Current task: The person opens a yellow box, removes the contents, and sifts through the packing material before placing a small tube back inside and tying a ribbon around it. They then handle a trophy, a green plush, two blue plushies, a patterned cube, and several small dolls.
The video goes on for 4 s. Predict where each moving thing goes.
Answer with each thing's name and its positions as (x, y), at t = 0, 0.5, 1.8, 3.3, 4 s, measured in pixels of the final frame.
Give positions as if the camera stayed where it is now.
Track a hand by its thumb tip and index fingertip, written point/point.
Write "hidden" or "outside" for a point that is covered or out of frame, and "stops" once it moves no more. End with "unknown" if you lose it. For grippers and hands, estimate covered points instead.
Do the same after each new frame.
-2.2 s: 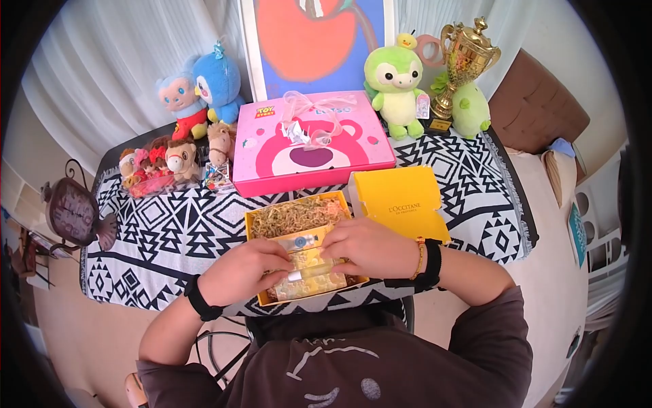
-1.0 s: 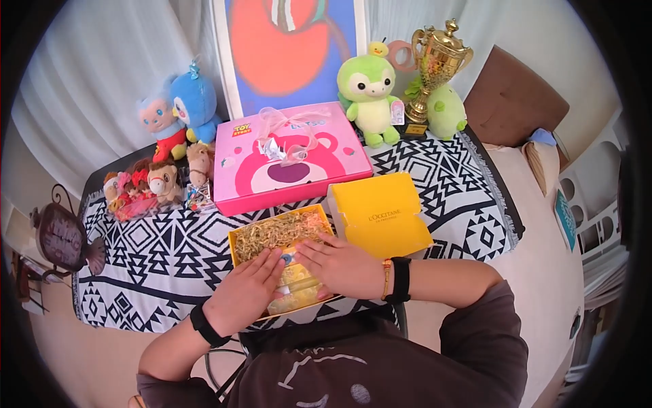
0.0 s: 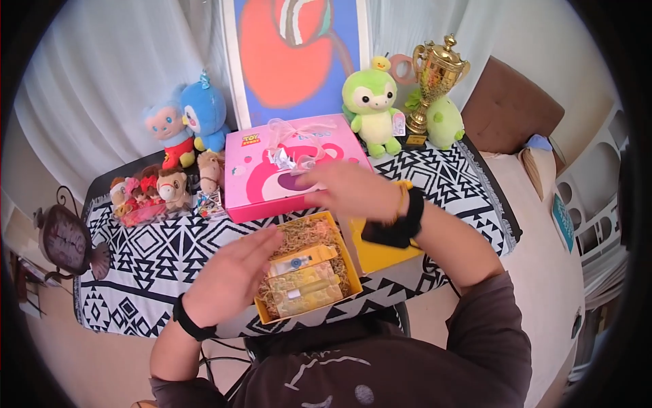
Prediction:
white origami crane: (287, 165) (290, 164) (324, 201) (289, 224) (257, 251)
left hand: (265, 268)/(281, 237) (206, 250)/(211, 225) (266, 222)/(283, 215) (291, 270)/(296, 242) (243, 254)/(248, 248)
right hand: (308, 201)/(302, 185) (302, 172)/(304, 170) (342, 206)/(340, 199) (311, 227)/(309, 221) (270, 245)/(269, 244)

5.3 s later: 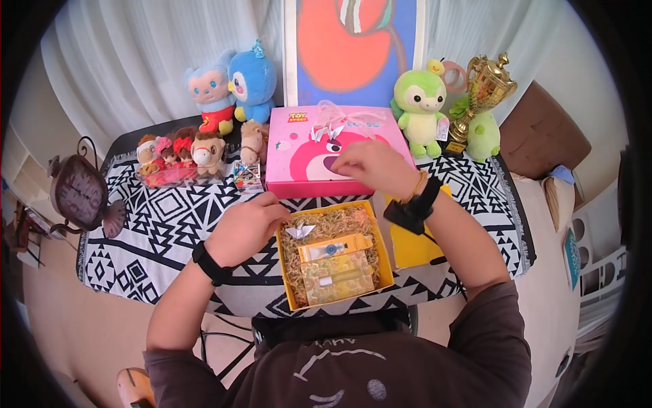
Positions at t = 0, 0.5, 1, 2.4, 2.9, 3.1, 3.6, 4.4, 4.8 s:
white origami crane: (332, 133) (334, 130) (329, 128) hidden (327, 226) stops
white origami crane: (317, 135) (317, 135) (317, 135) (317, 135) (317, 135) (317, 135) (330, 160) (354, 210) (354, 221)
left hand: (275, 226)/(285, 221) (271, 212)/(273, 203) (278, 211)/(283, 202) (275, 221)/(281, 214) (267, 218)/(272, 209) (252, 211)/(258, 203) (233, 200)/(236, 192) (268, 210)/(273, 201) (264, 218)/(269, 209)
right hand: (342, 171)/(340, 168) (338, 136)/(340, 130) (334, 131)/(343, 131) (335, 225)/(335, 224) (338, 223)/(335, 221) (337, 181)/(330, 180) (309, 142)/(315, 133) (367, 209)/(363, 205) (361, 220)/(362, 218)

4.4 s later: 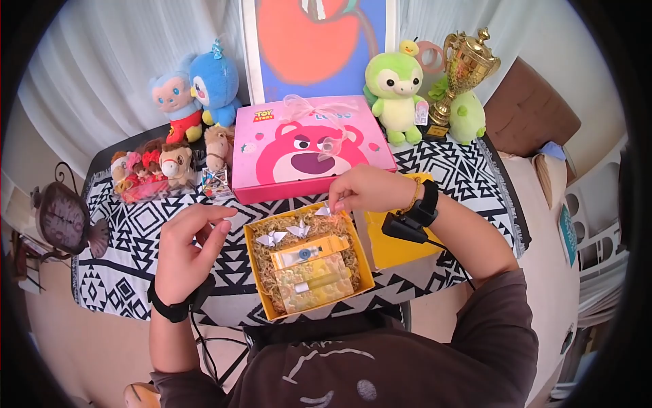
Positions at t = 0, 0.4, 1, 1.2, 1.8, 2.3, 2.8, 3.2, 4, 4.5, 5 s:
pink ribbon bow: (310, 112) (310, 112) (310, 112) (310, 112) (310, 112) (323, 128) (293, 233) (286, 235) (304, 257) (291, 262) (291, 265)
left hand: (226, 224)/(229, 214) (222, 234)/(226, 224) (214, 245)/(218, 236) (210, 245)/(215, 236) (200, 229)/(204, 221) (226, 198)/(230, 189) (263, 219)/(259, 189) (251, 235)/(256, 227) (274, 281)/(274, 258) (285, 303)/(284, 299) (295, 329)/(283, 315)
right hand: (338, 209)/(334, 205) (334, 220)/(335, 218) (334, 213)/(334, 210) (336, 206)/(338, 200) (342, 158)/(348, 145) (332, 130)/(336, 122) (310, 240)/(310, 228) (322, 251)/(321, 232) (360, 273)/(348, 254) (349, 277)/(347, 274) (356, 276)/(358, 272)

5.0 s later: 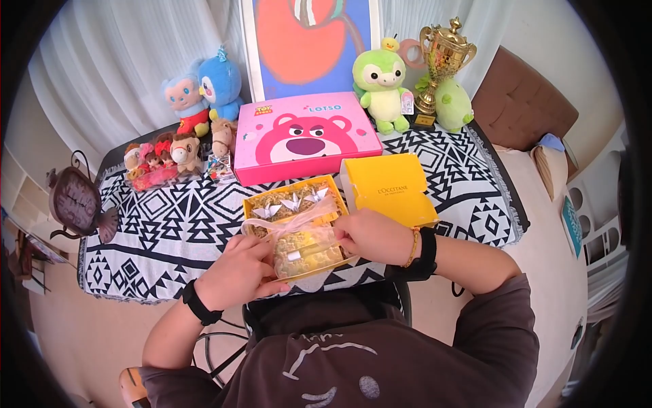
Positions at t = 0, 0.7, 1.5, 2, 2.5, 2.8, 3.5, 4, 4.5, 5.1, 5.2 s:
yellow box tray with shredded paper: (296, 230) (296, 230) (301, 227) (301, 227) (301, 227) (302, 227) (298, 218) (295, 218) (316, 222) (330, 219) (330, 219)
yellow L'Occitane box sleeve: (390, 194) (390, 194) (390, 194) (390, 194) (390, 194) (389, 195) (383, 204) (383, 205) (374, 214) stops
pink ribbon bow: (282, 228) (282, 231) (282, 232) (288, 227) (285, 228) (285, 228) (285, 228) (285, 228) (285, 228) (340, 213) (337, 215)
left hand: (285, 291)/(274, 278) (280, 288)/(270, 282) (260, 259)/(256, 256) (266, 220)/(263, 215) (244, 221)/(249, 196) (253, 236)/(242, 208) (249, 219)/(247, 191) (247, 222)/(246, 196) (276, 218)/(273, 192) (324, 231)/(340, 217) (317, 231)/(331, 219)
right hand: (344, 242)/(346, 239) (351, 248)/(351, 246) (344, 229)/(342, 230) (340, 216)/(341, 210) (361, 198)/(358, 192) (410, 168)/(411, 159) (411, 178)/(403, 185) (413, 177)/(405, 183) (402, 186)/(396, 194) (405, 186)/(403, 196) (408, 186)/(406, 197)

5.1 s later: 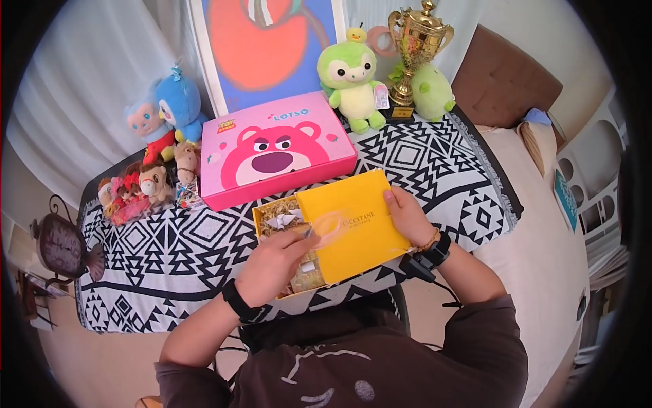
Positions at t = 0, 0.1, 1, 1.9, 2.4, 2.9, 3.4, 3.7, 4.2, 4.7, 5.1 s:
yellow box tray with shredded paper: (304, 245) (304, 245) (304, 245) (304, 245) (304, 245) (304, 243) (298, 236) (310, 230) (340, 201) (364, 178) (378, 163)
yellow L'Occitane box sleeve: (354, 224) (356, 225) (357, 224) (356, 223) (357, 224) (354, 225) (348, 227) (357, 223) (432, 142) (415, 153) (410, 157)
pink ribbon bow: (316, 234) (313, 235) (300, 239) (296, 245) (284, 234) (380, 141) stops
left hand: (300, 256)/(315, 240) (293, 257)/(305, 243) (288, 258)/(298, 249) (306, 268)/(316, 253) (312, 274)/(324, 252) (288, 257)/(260, 223) (298, 230)/(285, 212) (319, 225)/(316, 200) (403, 126)/(406, 126) (397, 136)/(393, 133) (379, 132)/(382, 136)
right hand: (385, 192)/(384, 202) (388, 191)/(388, 203) (388, 192)/(386, 201) (388, 191)/(386, 201) (387, 191)/(386, 203) (387, 197)/(388, 176) (390, 194)/(384, 178) (396, 199)/(394, 183) (463, 126)/(454, 111) (436, 139)/(429, 124) (444, 125)/(439, 120)

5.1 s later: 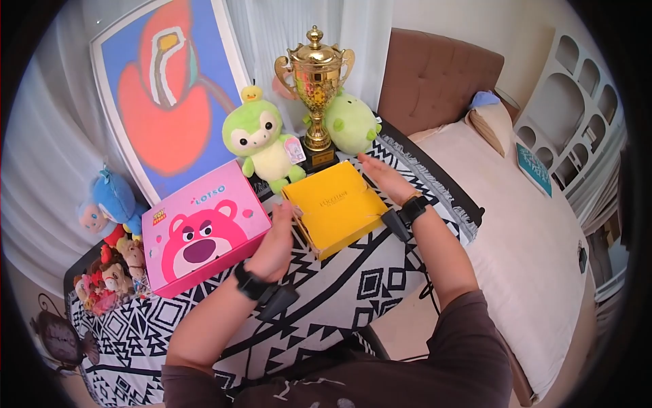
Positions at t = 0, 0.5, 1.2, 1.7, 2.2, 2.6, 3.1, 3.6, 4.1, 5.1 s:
left hand: (283, 202)/(296, 198) (96, 291)/(108, 262) (81, 340)/(82, 318) (82, 343)/(83, 321) (83, 344)/(83, 323) (84, 345)/(85, 323) (83, 344)/(84, 324) (84, 344)/(84, 323) (84, 341)/(84, 320) (87, 335)/(90, 316)
right hand: (363, 163)/(360, 155) (325, 74)/(332, 71) (303, 39)/(324, 40) (302, 39)/(326, 41) (309, 24)/(313, 33) (310, 28)/(313, 36) (307, 31)/(308, 36) (302, 35)/(321, 37) (310, 29)/(307, 34) (314, 27)/(306, 30)

